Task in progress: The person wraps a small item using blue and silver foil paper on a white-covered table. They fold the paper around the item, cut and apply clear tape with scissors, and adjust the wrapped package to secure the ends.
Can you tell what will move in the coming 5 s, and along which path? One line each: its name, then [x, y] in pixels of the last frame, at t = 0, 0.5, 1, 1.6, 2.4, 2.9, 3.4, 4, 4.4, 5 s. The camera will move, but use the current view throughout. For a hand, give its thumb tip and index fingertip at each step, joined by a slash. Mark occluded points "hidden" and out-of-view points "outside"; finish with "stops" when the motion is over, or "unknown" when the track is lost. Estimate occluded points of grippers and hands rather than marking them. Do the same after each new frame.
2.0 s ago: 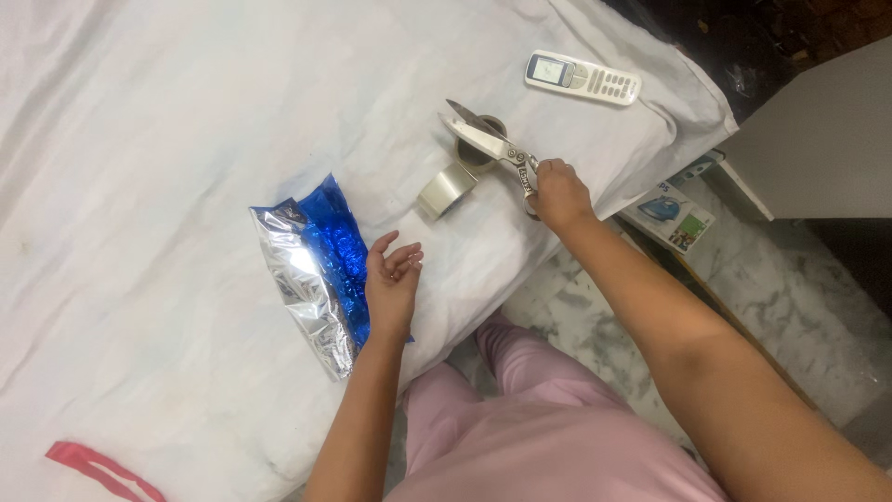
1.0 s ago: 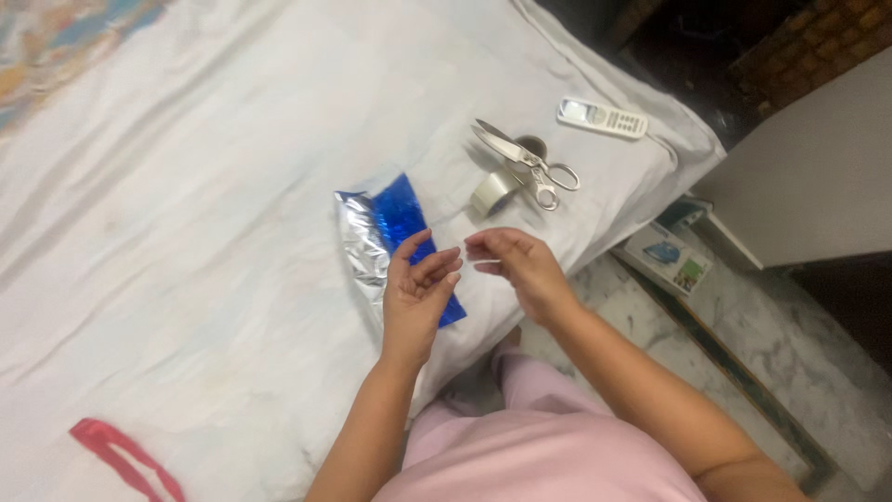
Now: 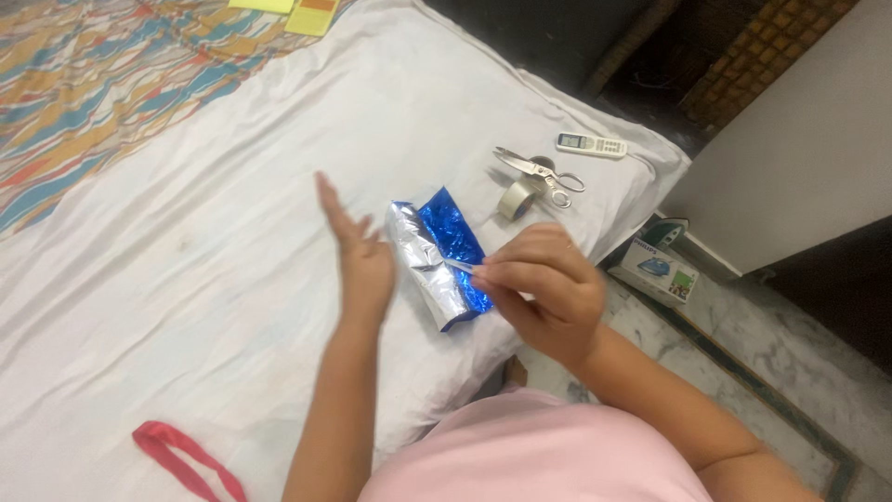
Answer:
blue and silver foil package: [438, 259] [438, 259] [428, 256] [423, 267] [419, 261] [421, 271] stops
small strip of clear tape: [461, 265] [501, 196] hidden hidden hidden hidden hidden hidden hidden hidden
left hand: [377, 247]/[317, 169] [404, 286]/[377, 240] [431, 290]/[412, 258] [436, 283]/[407, 258] [438, 281]/[407, 259] [430, 292]/[413, 266] [434, 292]/[424, 257] [446, 284]/[420, 263] stops
right hand: [474, 279]/[485, 272] [493, 202]/[539, 148] [453, 253]/[475, 211] [452, 269]/[456, 235] [433, 268]/[433, 231] [432, 270]/[426, 239] [437, 278]/[432, 246] [436, 265]/[433, 253] [435, 267]/[435, 263] [431, 278]/[434, 279]

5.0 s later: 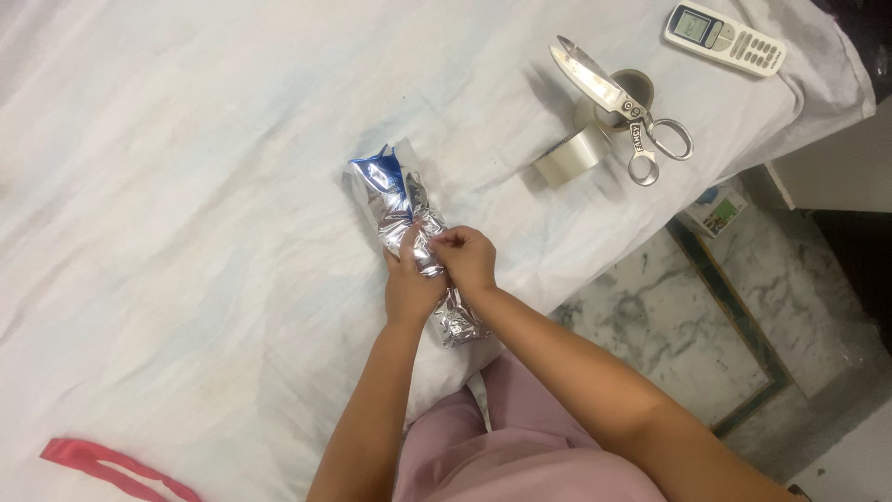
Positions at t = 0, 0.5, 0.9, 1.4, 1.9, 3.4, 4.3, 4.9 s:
blue and silver foil package: [417, 244] [418, 244] [419, 244] [426, 246] [424, 246] [442, 229] stops
left hand: [450, 268]/[414, 222] [447, 265]/[419, 220] [448, 264]/[421, 219] [455, 277]/[416, 223] [456, 274]/[409, 223] [462, 367]/[390, 308] outside [451, 490]/[385, 457]
right hand: [432, 244]/[436, 241] [431, 245]/[439, 239] [432, 248]/[442, 231] [435, 251]/[466, 196] [438, 231]/[479, 190] [524, 305]/[561, 256] [604, 489]/[637, 452] [464, 374]/[493, 319]

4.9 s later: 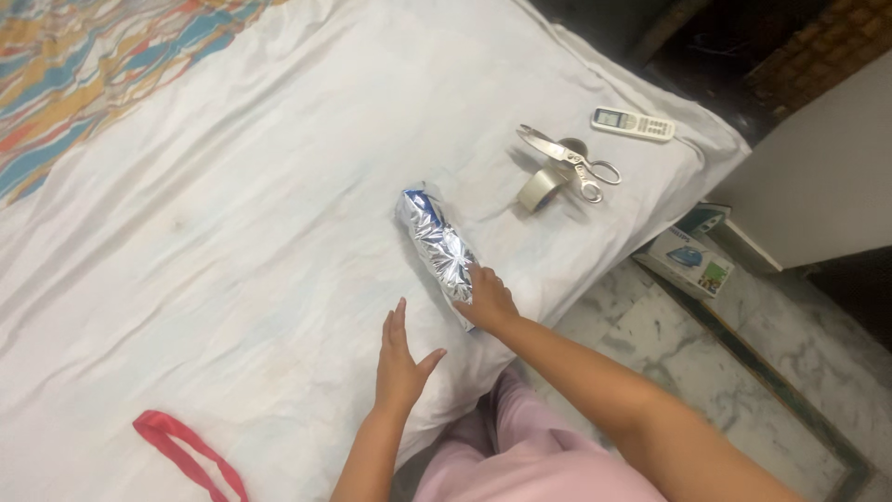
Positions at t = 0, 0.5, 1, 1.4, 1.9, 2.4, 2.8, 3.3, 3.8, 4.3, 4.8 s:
blue and silver foil package: [443, 252] [428, 268] [444, 290] [473, 293] [403, 231] [405, 247] [424, 263] [435, 254] [438, 269] [468, 276] [471, 284]
left hand: [443, 352]/[399, 301] [425, 333]/[377, 306] [394, 334]/[371, 284] [434, 328]/[426, 279] [443, 309]/[356, 253] [450, 322]/[436, 272] [469, 313]/[449, 265] [498, 332]/[479, 265] [507, 330]/[480, 265] [519, 350]/[445, 316] [518, 363]/[478, 312]
right hand: [455, 305]/[470, 264] [421, 288]/[437, 232] [436, 266]/[446, 254] [463, 244]/[450, 260] [512, 238]/[456, 273] [501, 358]/[519, 240] [510, 368]/[486, 288] [510, 318]/[470, 301] [492, 305]/[479, 296] [557, 363]/[484, 310] [537, 336]/[480, 318]

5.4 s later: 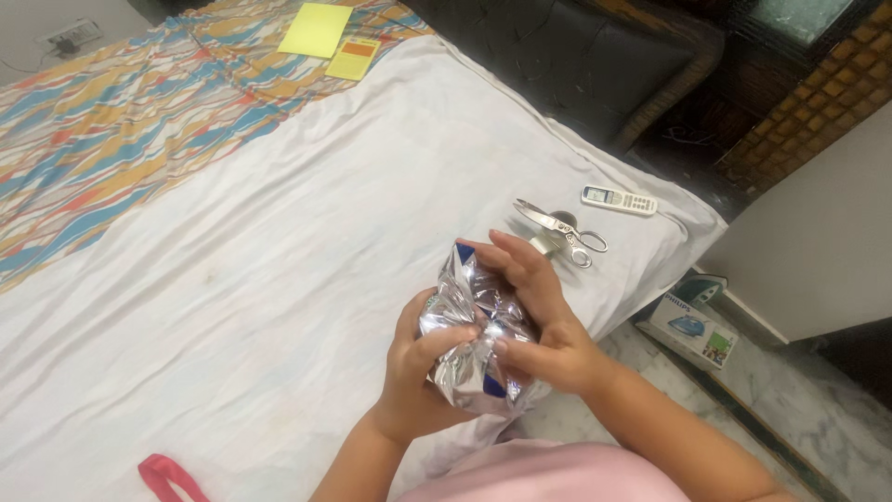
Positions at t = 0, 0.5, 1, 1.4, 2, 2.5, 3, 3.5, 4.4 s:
blue and silver foil package: [477, 332] [473, 335] [477, 340] [471, 338] [479, 339] [472, 336] [472, 345] [478, 343] [445, 316]
left hand: [511, 391]/[469, 333] [498, 381]/[469, 332] [500, 386]/[474, 336] [499, 384]/[465, 328] [498, 393]/[472, 332] [501, 384]/[462, 326] [502, 384]/[456, 321] [502, 377]/[449, 312] [496, 342]/[425, 310]
right hand: [498, 349]/[497, 235] [479, 330]/[455, 245] [471, 278]/[465, 268] [479, 274]/[474, 254] [470, 279]/[463, 268] [475, 320]/[452, 288] [478, 334]/[455, 321] [487, 356]/[463, 344] [485, 365]/[480, 340]

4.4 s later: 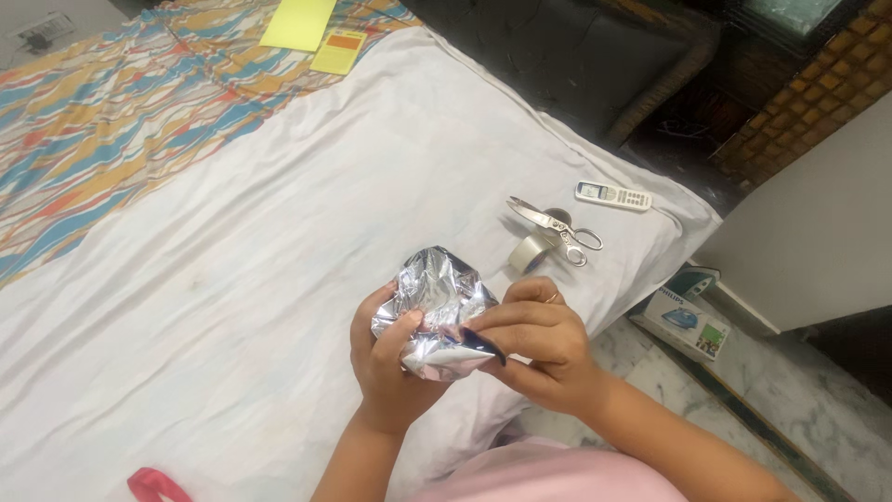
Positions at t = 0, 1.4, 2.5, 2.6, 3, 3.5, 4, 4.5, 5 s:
blue and silver foil package: [435, 318] [447, 339] [457, 342] [465, 349] [468, 368] [495, 344] [483, 341] stops
left hand: [487, 343]/[413, 314] [471, 364]/[441, 338] [481, 375]/[446, 341] [488, 380]/[452, 345] [480, 391]/[459, 358] [496, 378]/[490, 333] [489, 371]/[477, 329] [471, 356]/[456, 340] [466, 345]/[462, 342]
right hand: [477, 368]/[471, 343] [452, 341]/[455, 331] [479, 355]/[476, 316] [472, 345]/[469, 326] [475, 348]/[464, 318] [497, 331]/[494, 318] [485, 334]/[482, 325] [478, 339]/[474, 330] [481, 338]/[477, 332]

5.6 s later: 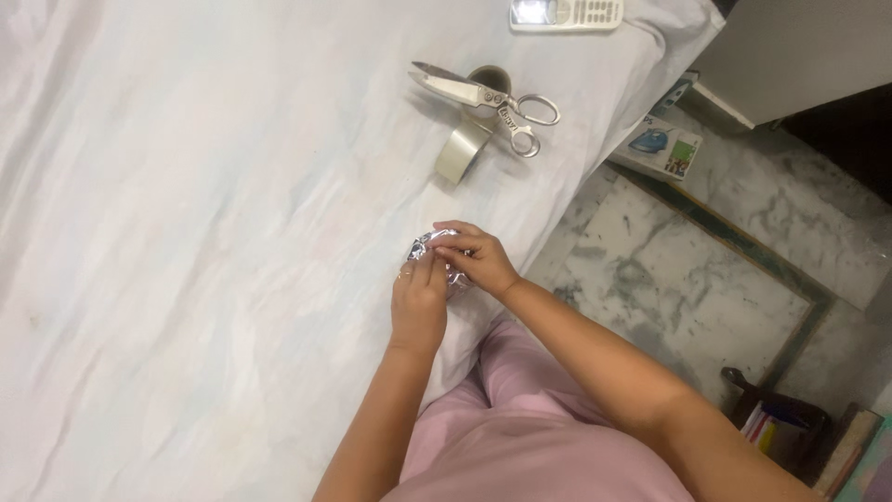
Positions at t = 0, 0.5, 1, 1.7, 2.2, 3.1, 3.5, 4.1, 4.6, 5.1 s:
blue and silver foil package: [438, 259] [437, 259] [439, 267] [438, 273] [443, 269] [443, 268] [444, 268] [449, 276] [455, 286] [461, 288]
clear tape roll: [461, 153] [461, 153] [461, 153] [465, 179] [464, 160] [442, 214] [443, 191] [500, 263] [518, 298] [514, 306]
left hand: [438, 279]/[440, 256] [448, 279]/[447, 259] [436, 272]/[429, 265] [433, 275]/[430, 266] [434, 272]/[436, 266] [433, 269]/[434, 262] [434, 270]/[433, 262] [431, 254]/[431, 247] [447, 252]/[444, 245] [442, 252]/[438, 248]
right hand: [441, 253]/[433, 243] [445, 251]/[433, 244] [481, 186]/[483, 184] [471, 179]/[467, 192] [450, 184]/[451, 178] [458, 184]/[453, 197] [450, 156]/[443, 173] [504, 236]/[501, 238] [507, 247]/[505, 247] [495, 255]/[504, 259]

